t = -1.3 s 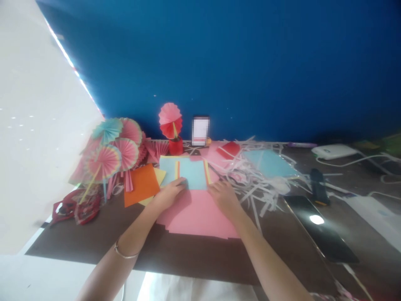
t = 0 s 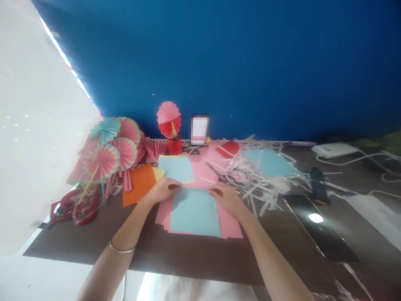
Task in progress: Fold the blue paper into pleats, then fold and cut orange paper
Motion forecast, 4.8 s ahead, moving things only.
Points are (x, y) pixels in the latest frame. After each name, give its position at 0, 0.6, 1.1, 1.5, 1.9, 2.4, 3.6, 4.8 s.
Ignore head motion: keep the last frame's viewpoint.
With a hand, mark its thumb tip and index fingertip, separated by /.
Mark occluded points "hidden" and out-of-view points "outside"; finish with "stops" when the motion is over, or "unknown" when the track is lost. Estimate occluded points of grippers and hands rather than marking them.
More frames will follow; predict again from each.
light blue paper with yellow and orange edge strips: (195, 212) (194, 210) (194, 211) (197, 209) (198, 206) (198, 206) (200, 204) (195, 179)
left hand: (181, 188)/(183, 187) (177, 187)/(184, 188) (178, 193)/(179, 195) (185, 187)/(185, 183) (185, 185)/(184, 185) (186, 185)/(186, 186) (185, 183)/(186, 182) (182, 188)/(182, 192)
right hand: (211, 190)/(209, 191) (212, 192)/(207, 194) (208, 189)/(209, 193) (209, 188)/(209, 190) (211, 185)/(214, 185) (212, 183)/(216, 180) (213, 183)/(212, 180) (208, 190)/(205, 195)

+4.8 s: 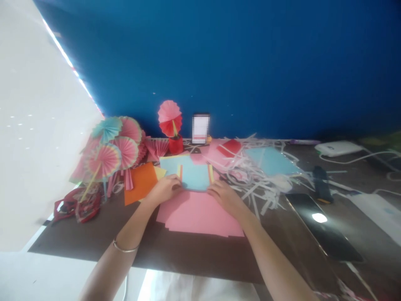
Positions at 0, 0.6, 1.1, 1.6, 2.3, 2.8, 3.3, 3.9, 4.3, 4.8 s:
light blue paper with yellow and orange edge strips: (196, 177) (195, 175) (194, 176) (195, 175) (194, 175) (193, 176) (199, 198) (195, 201) stops
left hand: (183, 187)/(183, 191) (180, 182)/(174, 187) (179, 182)/(174, 187) unknown
right hand: (209, 189)/(206, 193) (210, 183)/(213, 189) (209, 184)/(213, 188) (208, 184)/(213, 189) (201, 198)/(199, 186) (214, 190)/(206, 188) (217, 181)/(215, 179) (213, 186)/(209, 189) (215, 193)/(212, 196) (210, 189)/(211, 192)

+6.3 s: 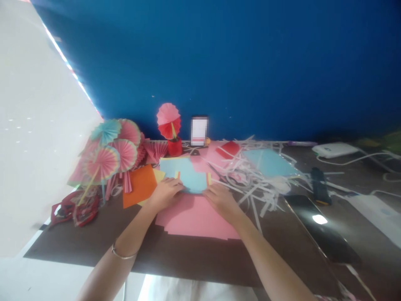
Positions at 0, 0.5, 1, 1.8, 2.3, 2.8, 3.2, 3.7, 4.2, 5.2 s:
light blue paper with yellow and orange edge strips: (194, 183) (194, 183) (193, 182) (193, 182) (194, 182) (194, 181) (194, 182) (193, 182) (195, 202) (194, 201)
left hand: (181, 191)/(185, 190) (183, 192)/(183, 194) (180, 186)/(176, 190) (176, 187)/(179, 187) (182, 193)/(189, 194) (187, 199)/(196, 190) (182, 194)/(192, 190) (179, 191)/(187, 189) (184, 187)/(183, 187) (173, 193)/(179, 196)
right hand: (206, 193)/(205, 197) (208, 194)/(205, 198) (209, 188)/(211, 194) (208, 188)/(211, 190) (212, 188)/(212, 192) (198, 201)/(194, 189) (201, 202)/(204, 188) (209, 191)/(206, 192) (212, 190)/(210, 192) (213, 196)/(210, 199)

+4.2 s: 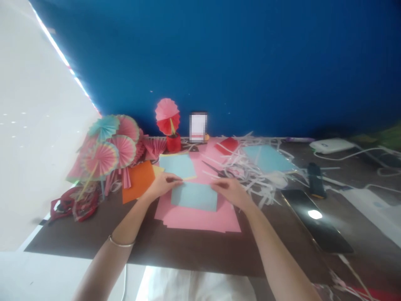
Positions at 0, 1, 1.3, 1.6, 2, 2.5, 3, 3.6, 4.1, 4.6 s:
light blue paper with yellow and orange edge strips: (194, 196) (193, 196) (192, 196) (193, 196) (194, 191) (193, 179) stops
left hand: (183, 182)/(182, 182) (173, 188)/(179, 192) (180, 189)/(180, 192) (181, 185)/(182, 183) (179, 180)/(178, 182) (177, 182)/(180, 183) (178, 184)/(180, 185) (177, 180)/(176, 183) (177, 180)/(180, 181) (179, 187)/(184, 188)

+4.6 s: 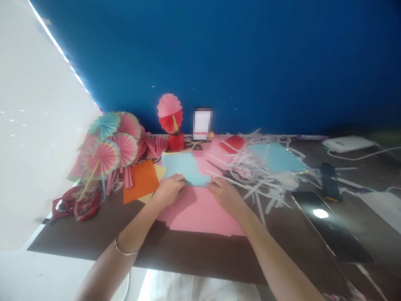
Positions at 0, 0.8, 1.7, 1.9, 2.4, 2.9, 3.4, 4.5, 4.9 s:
light blue paper with yellow and orange edge strips: (197, 180) (196, 180) (199, 182) (198, 180) (200, 190) (199, 192) (197, 192) (198, 185) (199, 183)
right hand: (210, 188)/(206, 189) (210, 195)/(195, 187) (215, 194)/(207, 192) (217, 190)/(208, 189) (216, 182)/(213, 181) (217, 187)/(210, 188) (217, 192)/(212, 196) (213, 187)/(210, 184) (214, 185)/(212, 184)

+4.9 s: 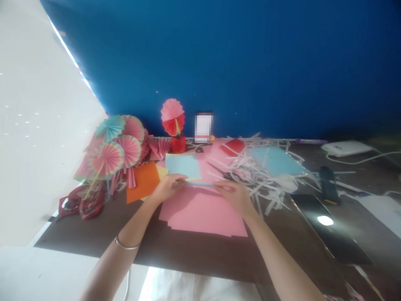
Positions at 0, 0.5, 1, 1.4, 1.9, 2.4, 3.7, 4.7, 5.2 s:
left hand: (184, 183)/(188, 179) (186, 187)/(189, 189) (186, 190)/(190, 190) (184, 185)/(183, 189) (186, 183)/(182, 186) (181, 188)/(190, 188) (183, 187)/(189, 188) (186, 187)/(185, 190) (180, 187)/(181, 191)
right hand: (215, 186)/(213, 185) (216, 189)/(211, 192) (209, 191)/(207, 194) (212, 187)/(213, 192) (212, 185)/(211, 188) (211, 187)/(210, 194) (215, 189)/(207, 188) (213, 190)/(208, 192) (212, 191)/(208, 193)

